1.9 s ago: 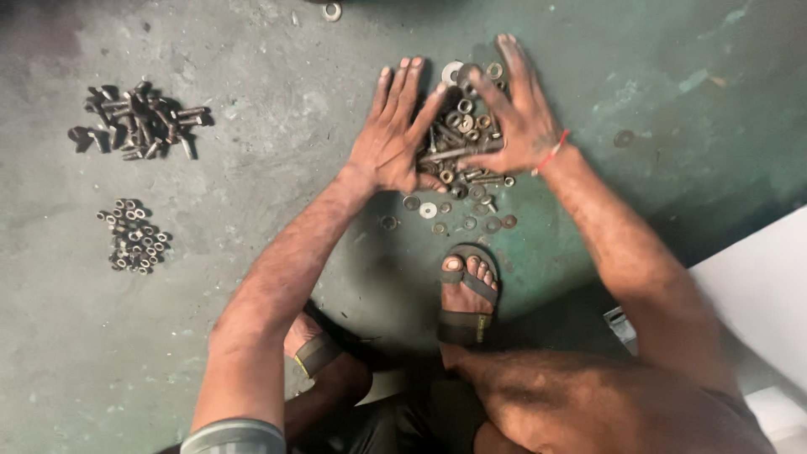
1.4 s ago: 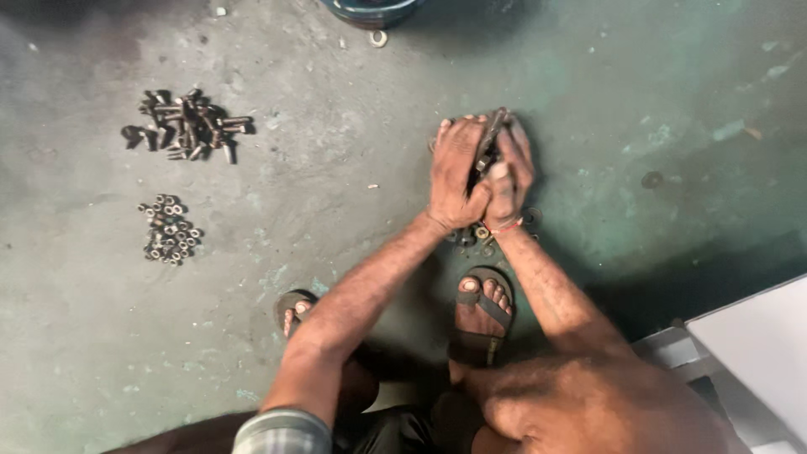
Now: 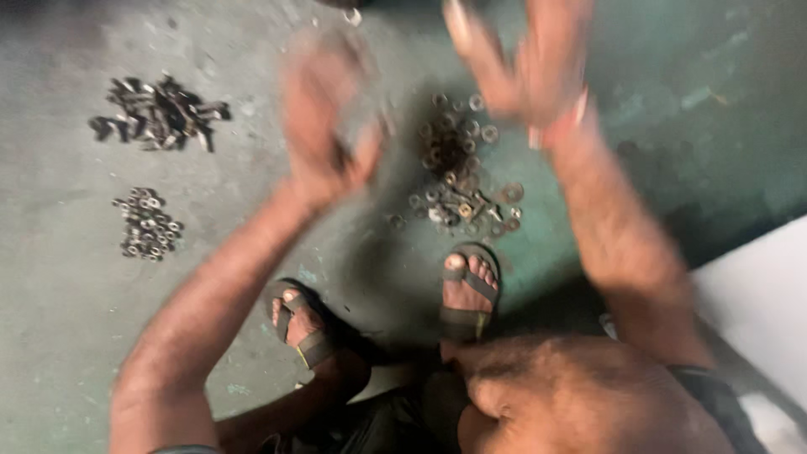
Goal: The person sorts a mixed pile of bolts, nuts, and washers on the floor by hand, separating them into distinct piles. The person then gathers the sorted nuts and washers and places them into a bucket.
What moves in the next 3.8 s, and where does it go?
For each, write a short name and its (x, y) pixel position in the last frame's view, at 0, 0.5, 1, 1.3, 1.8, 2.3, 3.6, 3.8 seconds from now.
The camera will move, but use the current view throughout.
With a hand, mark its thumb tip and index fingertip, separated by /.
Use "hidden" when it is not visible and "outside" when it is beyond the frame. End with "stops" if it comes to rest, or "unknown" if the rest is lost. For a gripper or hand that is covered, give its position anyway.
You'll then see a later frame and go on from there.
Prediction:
mixed pile of washers and fasteners: (458, 170) (459, 172) (440, 170) (447, 170) (477, 155) (479, 160) (426, 173) (427, 177)
left hand: (366, 116)/(344, 66) (457, 178)/(441, 120) (438, 204)/(406, 154) (436, 191)/(420, 144) (476, 201)/(470, 143) (474, 194)/(466, 173) (421, 198)/(408, 158) (423, 193)/(418, 166)

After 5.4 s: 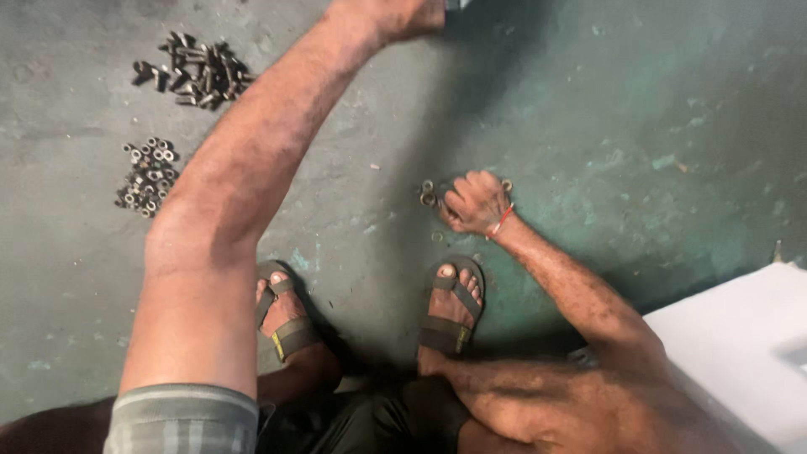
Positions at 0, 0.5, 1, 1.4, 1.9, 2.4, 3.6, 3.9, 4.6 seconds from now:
blue paint bucket: (456, 5) outside hidden hidden hidden hidden outside hidden hidden
mixed pile of washers and fasteners: (460, 198) (463, 202) (463, 202) (463, 202) (463, 202) (440, 204) (436, 212) (438, 210) (452, 218)
left hand: (422, 26)/(451, 4) outside (415, 73)/(421, 57) (417, 110)/(427, 83) (418, 204)/(424, 174) (422, 217)/(433, 183) unknown
right hand: (447, 203)/(460, 204) (472, 123)/(489, 138) (502, 98)/(511, 56) (496, 217)/(489, 202) (490, 224)/(493, 198) (460, 216)/(461, 205) (442, 244)/(428, 223) (449, 222)/(436, 208) (483, 239)/(489, 229)

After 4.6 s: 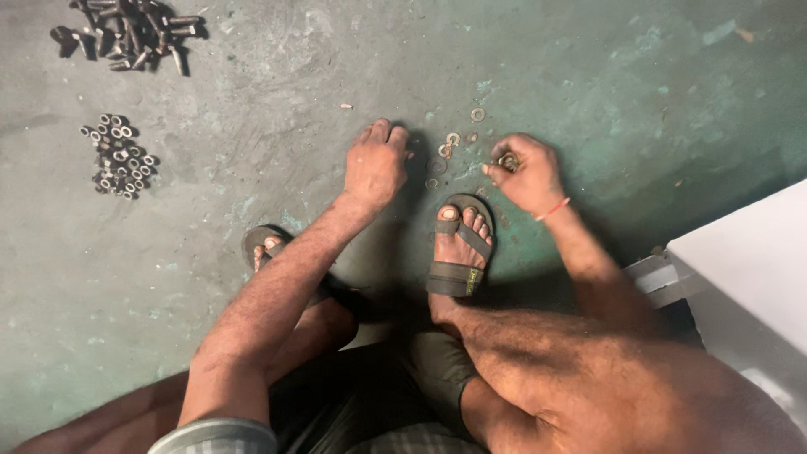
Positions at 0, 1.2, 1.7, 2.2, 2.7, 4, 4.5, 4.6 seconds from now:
pile of hex nuts: (119, 156) (119, 156) (119, 156) (119, 156) (119, 156) (119, 156) (99, 133) (103, 139)
left hand: (406, 155)/(401, 139) (423, 188)/(422, 186) (418, 197)/(425, 180) (355, 2)/(388, 0) unknown
right hand: (488, 166)/(493, 153) (473, 145)/(476, 132) (458, 148)/(452, 135) (462, 145)/(463, 135) (444, 146)/(446, 138) unknown

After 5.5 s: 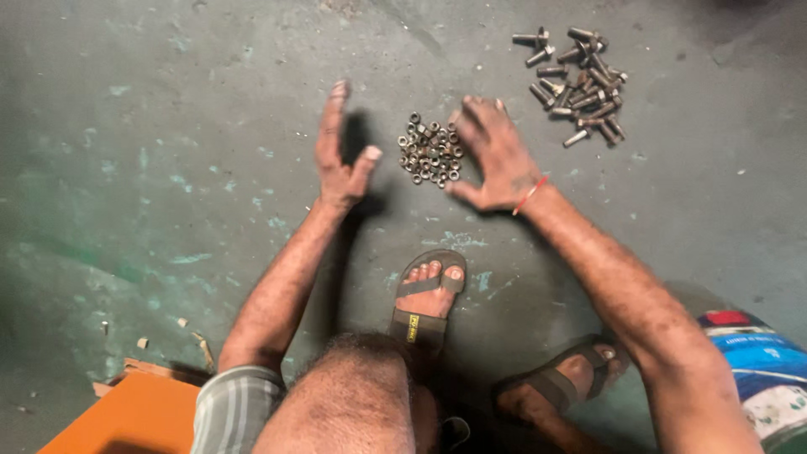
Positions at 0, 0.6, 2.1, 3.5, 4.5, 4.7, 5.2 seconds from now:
pile of hex nuts: (431, 150) (418, 158) (364, 192) (407, 207) (383, 197) (389, 210) (398, 210)
left hand: (387, 156)/(357, 99) (362, 158)/(361, 134) (343, 164)/(360, 177) (382, 188)/(407, 183) (359, 180)/(380, 172) (368, 191)/(389, 184) (380, 187)/(404, 180)
right hand: (444, 177)/(444, 109) (402, 175)/(400, 158) (442, 186)/(463, 136) (424, 152)/(441, 159) (433, 185)/(440, 181) (440, 184)/(442, 175) (399, 187)/(424, 187)

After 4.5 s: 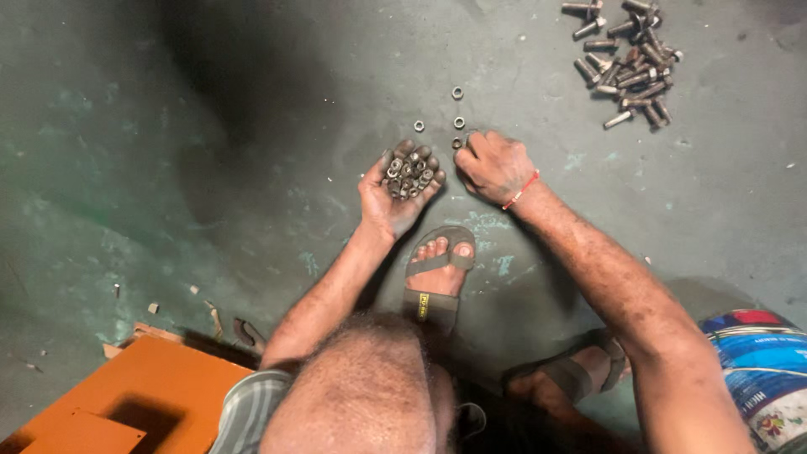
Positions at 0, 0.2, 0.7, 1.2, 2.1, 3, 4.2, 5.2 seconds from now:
pile of hex nuts: (409, 174) (415, 187) (423, 189) (424, 192) (428, 187) (383, 181) (400, 172) (465, 162)
left hand: (385, 154)/(408, 147) (394, 166)/(416, 161) (407, 163)/(432, 157) (400, 168)/(421, 168) (413, 163)/(438, 162) (363, 157)/(386, 153) (379, 150)/(400, 144) (444, 131)/(474, 128)
right hand: (461, 165)/(470, 160) (469, 163)/(473, 154) (430, 162)/(455, 164) (466, 185)/(484, 154) (441, 186)/(440, 152) (432, 140)/(415, 122) (459, 157)/(460, 143) (496, 177)/(511, 138)

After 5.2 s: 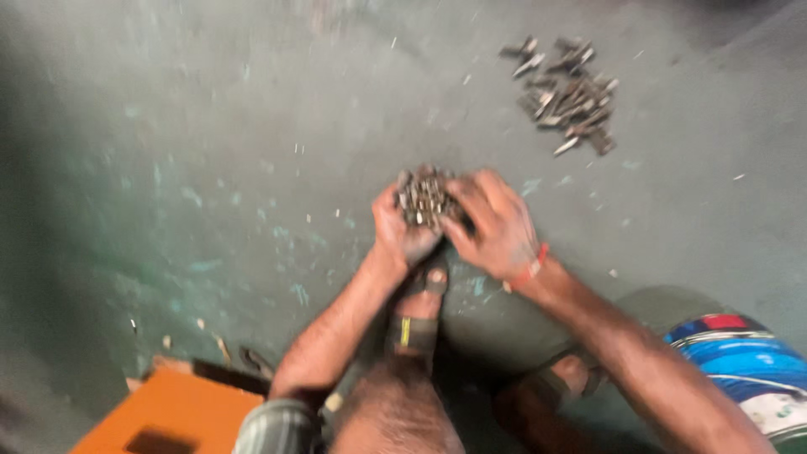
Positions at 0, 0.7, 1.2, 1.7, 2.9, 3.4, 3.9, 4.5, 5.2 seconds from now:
pile of steel bolts: (569, 96) (569, 96) (569, 96) (569, 96) (569, 96) (569, 96) (550, 134) (542, 108) (449, 95)
right hand: (444, 219)/(450, 186) outside unknown

